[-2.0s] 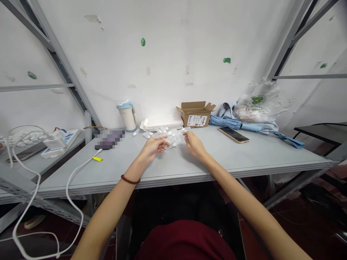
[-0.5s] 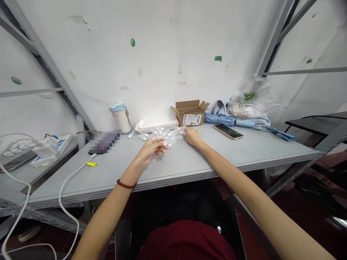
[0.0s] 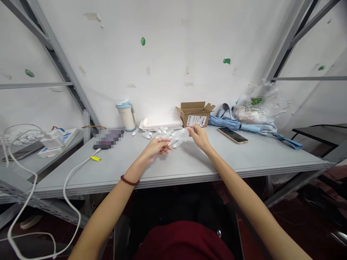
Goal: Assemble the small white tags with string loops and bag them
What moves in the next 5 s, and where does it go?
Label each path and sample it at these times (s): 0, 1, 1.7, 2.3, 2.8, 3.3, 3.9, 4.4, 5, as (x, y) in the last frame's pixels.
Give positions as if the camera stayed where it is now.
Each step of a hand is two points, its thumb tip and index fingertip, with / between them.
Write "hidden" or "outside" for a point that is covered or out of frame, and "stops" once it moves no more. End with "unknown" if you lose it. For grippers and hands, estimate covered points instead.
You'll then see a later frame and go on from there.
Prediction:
small white tag: (184, 133) (181, 136) (180, 137) (178, 138) (176, 139) (176, 140) (176, 144) (175, 148) (172, 146)
left hand: (170, 143)/(171, 141) (175, 145)/(173, 149) (175, 145)/(172, 148) (173, 143)/(170, 146) (172, 140)/(169, 144) (172, 143)/(169, 146) (175, 148)/(172, 151) (173, 147)/(170, 152) (169, 142)/(171, 142)
right hand: (189, 128)/(188, 131) (184, 132)/(184, 138) (183, 132)/(183, 138) (181, 135)/(181, 141) (180, 136)/(183, 144) (179, 137)/(185, 145) (178, 139)/(182, 146) (184, 132)/(186, 137) (186, 132)/(188, 137)

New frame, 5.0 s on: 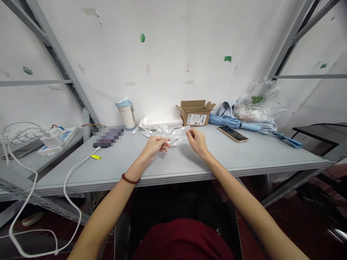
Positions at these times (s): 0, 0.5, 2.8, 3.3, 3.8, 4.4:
right hand: (186, 130)/(188, 136) (188, 134)/(186, 135) (189, 129)/(187, 129) (182, 132)/(178, 131) (180, 136)/(175, 136) (177, 138)/(180, 145)

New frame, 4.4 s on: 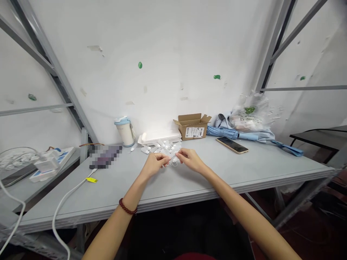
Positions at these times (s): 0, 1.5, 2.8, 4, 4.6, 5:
small white tag: (173, 157) (172, 161) (168, 161) (171, 161) (171, 166) (168, 166)
left hand: (172, 157)/(169, 162) (172, 158)/(171, 164) (168, 165)/(165, 168) (167, 162)/(165, 166) (173, 169)/(173, 171) (163, 157)/(163, 162)
right hand: (176, 154)/(180, 161) (172, 158)/(175, 164) (175, 153)/(178, 160) (175, 160)/(176, 164) (182, 152)/(182, 156) (180, 154)/(179, 157)

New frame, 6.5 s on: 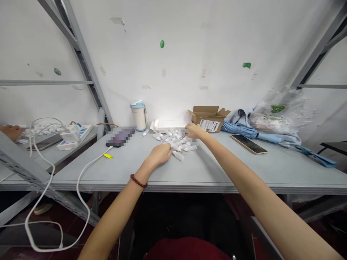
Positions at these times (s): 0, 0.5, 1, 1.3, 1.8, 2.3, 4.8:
flat white paper package: (172, 123) (172, 123) (172, 123) (172, 123) (172, 124) (169, 111) (202, 136)
left hand: (170, 151)/(170, 151) (170, 151)/(170, 150) (171, 151)/(170, 151) (171, 151)/(169, 151) (171, 151)/(170, 150) (161, 132)/(158, 132) (148, 135)/(146, 137)
right hand: (187, 134)/(185, 129) (187, 129)/(185, 125) (187, 129)/(184, 127) (186, 128)/(184, 127) (178, 127)/(179, 122) (186, 122)/(180, 111) (193, 137)/(194, 126)

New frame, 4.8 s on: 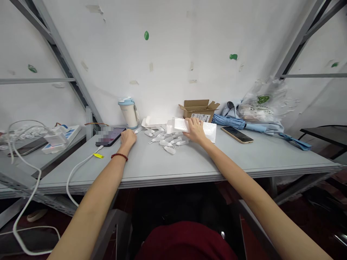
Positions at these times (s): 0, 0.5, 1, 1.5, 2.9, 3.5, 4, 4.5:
flat white paper package: (194, 129) (194, 131) (199, 137) (205, 139) (198, 138) (204, 138) stops
left hand: (140, 132)/(138, 135) (152, 131)/(153, 132) (167, 134)/(171, 129) (168, 154)/(175, 153) (169, 138)/(172, 138) (163, 136)/(168, 132) (164, 148)/(170, 145) (165, 135)/(166, 127)
right hand: (184, 131)/(185, 121) (183, 133)/(184, 123) (186, 137)/(187, 127) (192, 138)/(193, 129) (186, 138)/(187, 129) (190, 135)/(191, 127) stops

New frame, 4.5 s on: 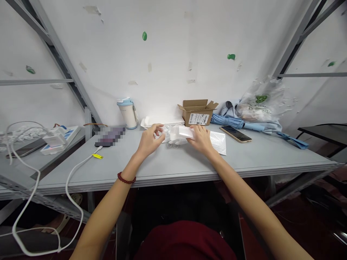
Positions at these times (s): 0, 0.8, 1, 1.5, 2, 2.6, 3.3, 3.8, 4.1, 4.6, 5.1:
flat white paper package: (202, 139) (196, 138) (195, 138) (195, 139) (196, 140) (195, 139) (182, 138) (190, 136) (199, 137) (203, 143) (209, 142)
left hand: (164, 135)/(164, 127) (170, 136)/(170, 136) (170, 137)/(172, 138) (169, 138)/(170, 140) (173, 142)/(177, 146) (173, 136)/(168, 129) (174, 134)/(174, 139) (175, 141)/(180, 136) (175, 140)/(178, 141) (184, 149)/(178, 154) (182, 153)/(176, 160)
right hand: (188, 137)/(189, 129) (184, 138)/(184, 130) (184, 138)/(185, 130) (183, 142)/(181, 134) (179, 146)/(179, 136) (178, 144)/(180, 134) (188, 139)/(180, 133) (187, 134)/(180, 134) (182, 136)/(178, 134) (185, 134)/(182, 138) (193, 132)/(187, 135)

